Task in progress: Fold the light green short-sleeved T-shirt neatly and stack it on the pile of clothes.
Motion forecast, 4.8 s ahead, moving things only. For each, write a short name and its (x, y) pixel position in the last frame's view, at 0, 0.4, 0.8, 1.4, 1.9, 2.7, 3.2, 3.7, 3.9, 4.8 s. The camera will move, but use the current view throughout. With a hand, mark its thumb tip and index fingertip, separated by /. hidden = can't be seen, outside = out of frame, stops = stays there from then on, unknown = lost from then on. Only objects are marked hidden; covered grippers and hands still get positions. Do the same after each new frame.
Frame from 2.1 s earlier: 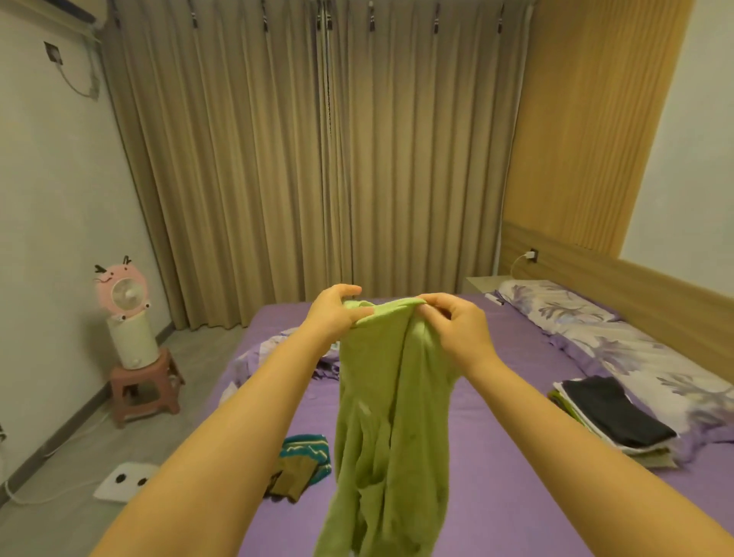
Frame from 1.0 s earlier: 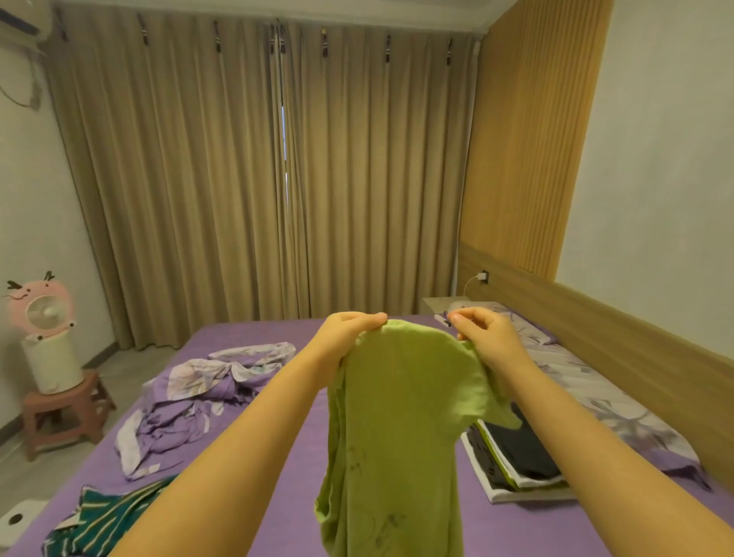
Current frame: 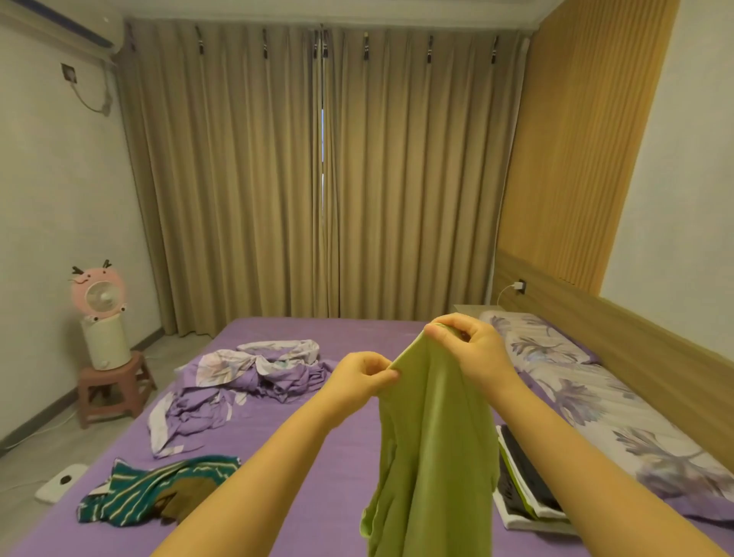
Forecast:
light green short-sleeved T-shirt: (435, 471) (410, 460) (408, 468) (435, 469) (437, 481) (432, 509) (431, 503) (429, 492) (419, 485) (387, 481)
left hand: (397, 375)/(398, 379) (425, 317)/(429, 320) (408, 333)/(404, 336) (433, 368)/(429, 362) (377, 396)/(373, 405) (391, 408)/(393, 413) (432, 405)/(426, 390) (425, 393)/(438, 368) (413, 375)/(423, 371) (377, 365)/(377, 364)
right hand: (428, 326)/(426, 332) (424, 331)/(417, 324) (424, 336)/(413, 337) (447, 315)/(435, 321) (506, 333)/(494, 338) (453, 360)/(443, 357) (460, 354)/(455, 366) (454, 350)/(448, 354) (440, 348)/(434, 354) (409, 335)/(404, 341)

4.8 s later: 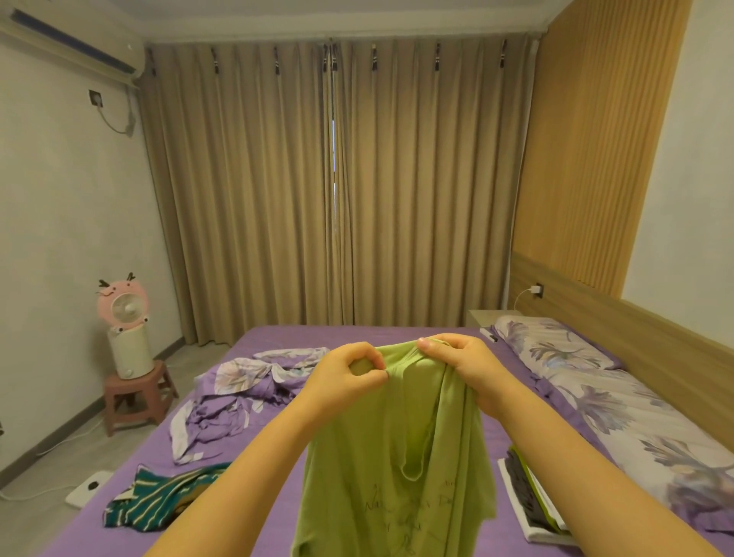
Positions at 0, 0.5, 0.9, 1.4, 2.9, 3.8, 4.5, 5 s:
light green short-sleeved T-shirt: (397, 488) (397, 498) (384, 486) (355, 457) outside outside (385, 542) (394, 549)
left hand: (385, 372)/(385, 371) (346, 337)/(349, 340) (288, 300)/(289, 300) (283, 281)/(281, 282) (315, 480)/(313, 491) (329, 481)/(329, 485) (397, 470)/(400, 468) (425, 476)/(428, 478)
right hand: (416, 341)/(412, 347) (412, 358)/(410, 344) (459, 357)/(458, 339) (482, 312)/(473, 309) (432, 509)/(430, 508) (415, 490)/(416, 494) (417, 482)/(422, 475) (461, 517)/(457, 513)

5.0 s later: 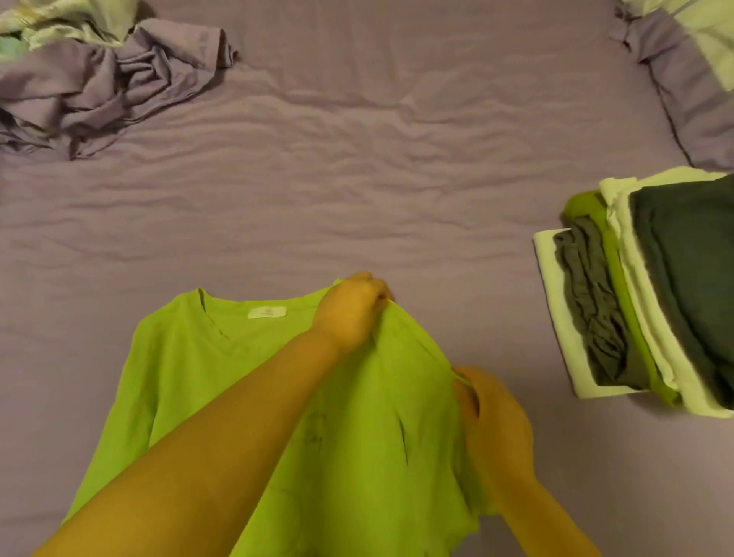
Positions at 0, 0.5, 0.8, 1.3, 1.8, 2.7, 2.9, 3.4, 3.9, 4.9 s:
light green short-sleeved T-shirt: (315, 477) (314, 496) (326, 488) (334, 469) (300, 469) (314, 488) (308, 498) (322, 495) (318, 481) (309, 484)
left hand: (384, 298)/(389, 296) (412, 326)/(422, 314) (421, 303)/(422, 299) (423, 278)/(420, 277) (498, 393)/(488, 328) (493, 390)/(496, 348) (520, 426)/(497, 340) (561, 367)/(531, 352) (494, 355)/(487, 354) (534, 387)/(525, 328)
right hand: (460, 382)/(450, 367) (471, 438)/(480, 415) (527, 366)/(523, 374) (518, 365)/(520, 367) (538, 345)/(538, 352) (532, 418)/(549, 381) (568, 441)/(565, 411) (549, 433)/(545, 394) (545, 375)/(544, 353) (543, 439)/(535, 392)

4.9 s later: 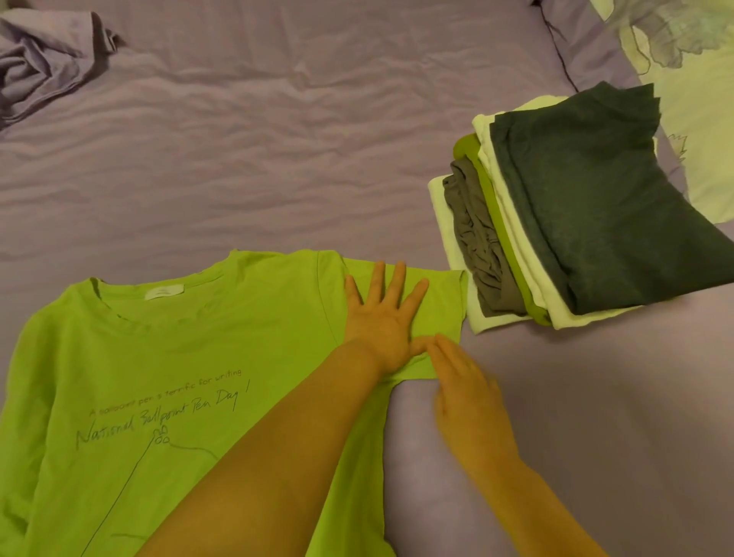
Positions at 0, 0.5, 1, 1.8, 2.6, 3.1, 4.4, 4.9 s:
light green short-sleeved T-shirt: (201, 448) (217, 496) (230, 495) (167, 505) (204, 497) outside (32, 484) (69, 470)
left hand: (432, 329)/(422, 275) (332, 418)/(331, 367) (131, 506)/(150, 446) (94, 485)/(96, 422) (80, 467)/(86, 457) outside outside outside
right hand: (438, 376)/(431, 333) (395, 426)/(396, 392) (183, 514)/(179, 453) (88, 442)/(104, 401) (112, 507)/(130, 445) outside outside outside

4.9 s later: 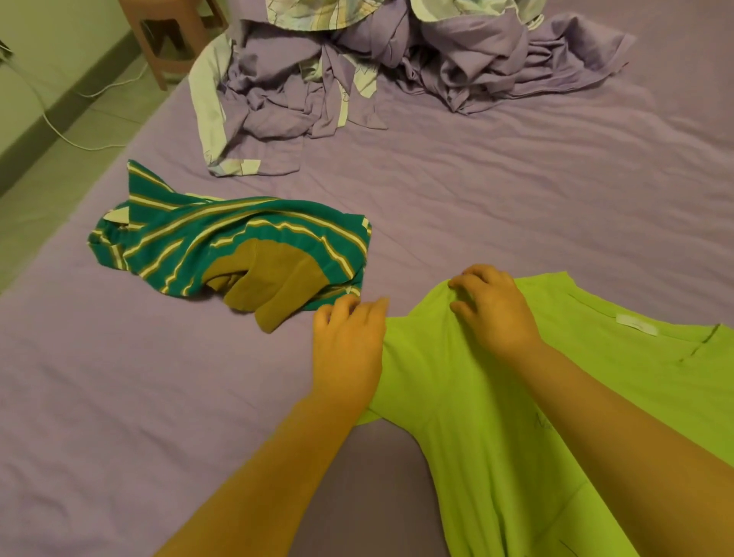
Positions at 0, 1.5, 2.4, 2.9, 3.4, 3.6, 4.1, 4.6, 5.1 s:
light green short-sleeved T-shirt: (602, 471) (615, 535) (601, 532) outside outside outside outside outside outside
left hand: (380, 335)/(379, 308) (312, 424)/(327, 410) (346, 310)/(339, 296) (420, 481)/(403, 431) outside outside outside outside outside
right hand: (455, 302)/(451, 281) (399, 432)/(397, 384) (399, 384)/(431, 332) (474, 547)/(499, 481) outside outside outside outside outside

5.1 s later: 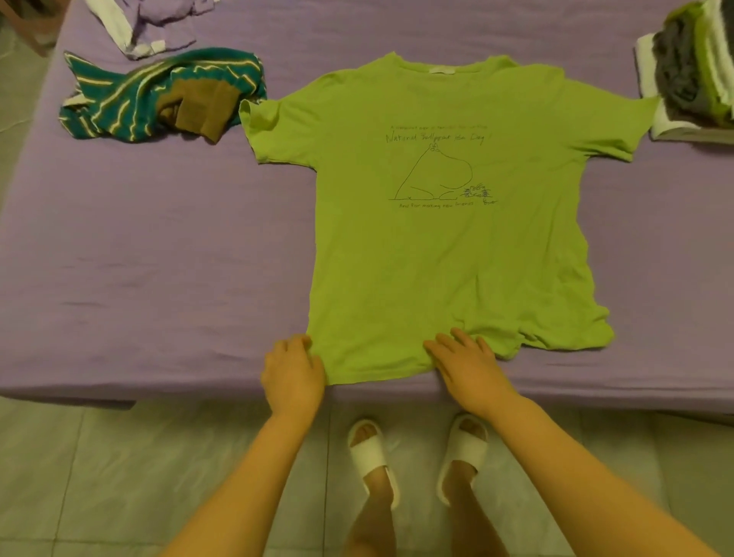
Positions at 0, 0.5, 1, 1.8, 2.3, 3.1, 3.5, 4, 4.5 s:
light green short-sleeved T-shirt: (447, 212) (452, 212) (486, 210) (486, 217) (483, 215) (479, 211) (476, 211) (474, 216) (466, 221)
left hand: (311, 358)/(306, 345) (523, 340)/(522, 330) (550, 341)/(540, 317) (591, 369)/(590, 338) (610, 346)/(593, 313) (522, 345)/(511, 328) (518, 333)/(507, 316) (536, 355)/(522, 353) (549, 386)/(541, 362)
right hand: (442, 358)/(424, 335) (567, 326)/(565, 303) (608, 313)/(607, 292) (630, 344)/(636, 325) (636, 322)/(618, 290) (578, 309)/(572, 298) (596, 293)/(592, 290) (625, 359)/(614, 339) (641, 369)/(624, 351)

